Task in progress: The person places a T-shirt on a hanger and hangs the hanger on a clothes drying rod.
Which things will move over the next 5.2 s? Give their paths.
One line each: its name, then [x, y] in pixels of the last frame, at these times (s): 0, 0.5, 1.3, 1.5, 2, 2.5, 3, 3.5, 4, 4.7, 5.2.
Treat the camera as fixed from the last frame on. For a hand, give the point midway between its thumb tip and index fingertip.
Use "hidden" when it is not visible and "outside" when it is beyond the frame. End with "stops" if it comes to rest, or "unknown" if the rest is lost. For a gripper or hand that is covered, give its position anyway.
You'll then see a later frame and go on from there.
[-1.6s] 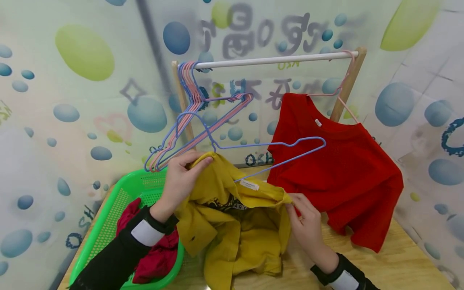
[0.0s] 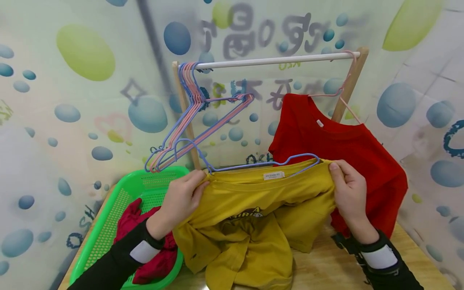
yellow printed T-shirt: [250, 219] [251, 221] [249, 228] [249, 229] [249, 232] [249, 234] stops
blue wire hanger: [225, 168] [227, 177] [235, 183] [237, 184] [238, 186] [239, 186] [241, 186] [242, 186] [243, 187] [246, 188] [251, 188]
left hand: [212, 184] [219, 189] [232, 193] [233, 194] [235, 194] [236, 194] [239, 195] [240, 195] [241, 196] [244, 197] [249, 197]
right hand: [333, 165] [331, 171] [317, 182] [312, 184] [306, 191] [302, 194] [293, 193] [288, 194] [280, 194] [273, 194] [273, 193]

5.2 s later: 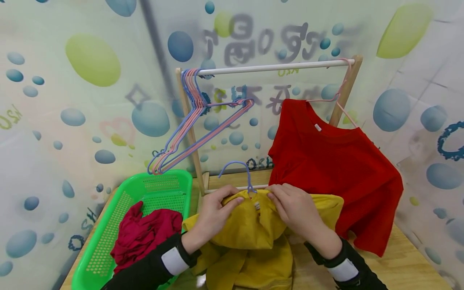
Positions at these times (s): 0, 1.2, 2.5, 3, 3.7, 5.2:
yellow printed T-shirt: [250, 237] [254, 235] [255, 230] [255, 230] [255, 232] [261, 226]
blue wire hanger: [251, 189] [271, 188] [282, 180] [273, 182] [258, 182] [244, 172]
left hand: [249, 198] [214, 212] [224, 197] [229, 200] [216, 204] [207, 200]
right hand: [273, 194] [290, 192] [301, 188] [292, 189] [303, 194] [357, 194]

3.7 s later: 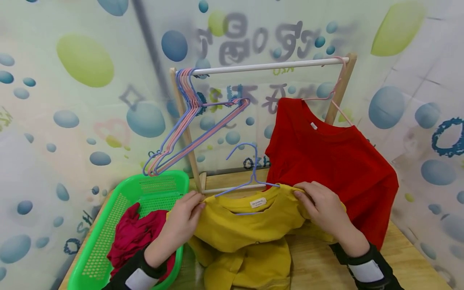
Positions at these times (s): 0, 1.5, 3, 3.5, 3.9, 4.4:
yellow printed T-shirt: [252, 232] [257, 225] [256, 223] [257, 219] [263, 209] [271, 198]
blue wire hanger: [254, 182] [240, 172] [292, 168] [287, 168] [308, 155] [318, 145]
left hand: [212, 204] [204, 201] [191, 194] [198, 200] [216, 220] [223, 217]
right hand: [300, 193] [353, 192] [338, 190] [334, 198] [338, 201] [338, 195]

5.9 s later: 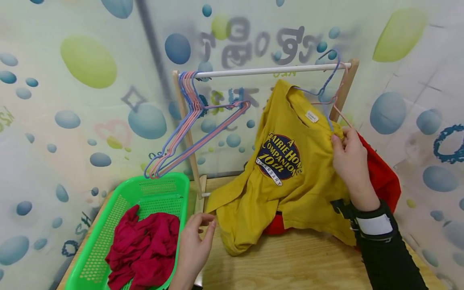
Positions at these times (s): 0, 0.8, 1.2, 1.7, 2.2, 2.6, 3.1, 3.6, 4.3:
blue wire hanger: [319, 97] [311, 106] [309, 106] [313, 104] stops
blue wire hanger: hidden hidden hidden hidden hidden hidden [198, 126] [206, 123] [216, 119]
left hand: [221, 220] [216, 220] [213, 220] [200, 220] [191, 218] [191, 219] [193, 219] stops
right hand: [342, 133] [333, 139] [330, 140] [281, 132] [214, 137] [185, 139] [187, 139] [198, 130] [210, 123]

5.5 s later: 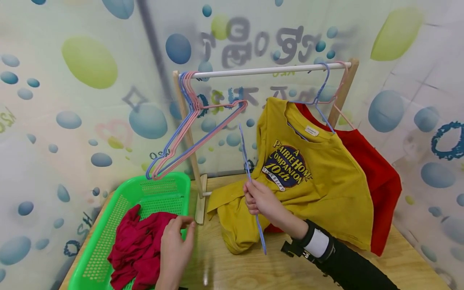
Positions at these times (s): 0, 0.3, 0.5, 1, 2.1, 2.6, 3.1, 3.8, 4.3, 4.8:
blue wire hanger: [251, 185] [254, 197] [255, 199] [253, 202] [264, 205] [275, 201] [280, 198] [291, 191] [302, 187] [314, 181]
crimson shirt: [139, 245] [139, 245] [139, 245] [139, 245] [139, 245] [150, 245] [158, 245] [153, 237] [182, 212] [219, 190]
left hand: [200, 222] [200, 223] [200, 225] [177, 230] [158, 215] unknown
right hand: [251, 187] [256, 197] [257, 200] [263, 211] [290, 211] [302, 206] [306, 204] [318, 200] [326, 197] [338, 193]

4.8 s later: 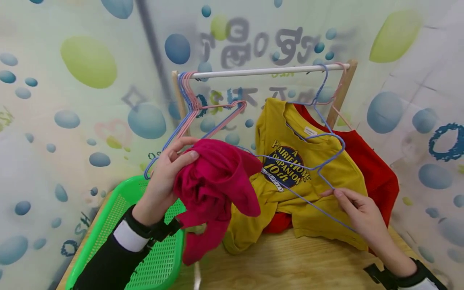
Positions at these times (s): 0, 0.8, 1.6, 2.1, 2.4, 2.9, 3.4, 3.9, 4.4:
blue wire hanger: [312, 182] [312, 184] [312, 185] [310, 186] [311, 187] [316, 187] [325, 191] [316, 201] [314, 202]
crimson shirt: [216, 189] [246, 220] [250, 224] [251, 225] [251, 224] [247, 216] [233, 218] stops
left hand: [204, 148] [241, 193] [242, 211] [237, 222] [236, 220] [220, 184] [214, 173] [209, 171] [213, 175]
right hand: [336, 193] [336, 196] [334, 198] [334, 199] [334, 200] [340, 199] [349, 204] [344, 214] [341, 215]

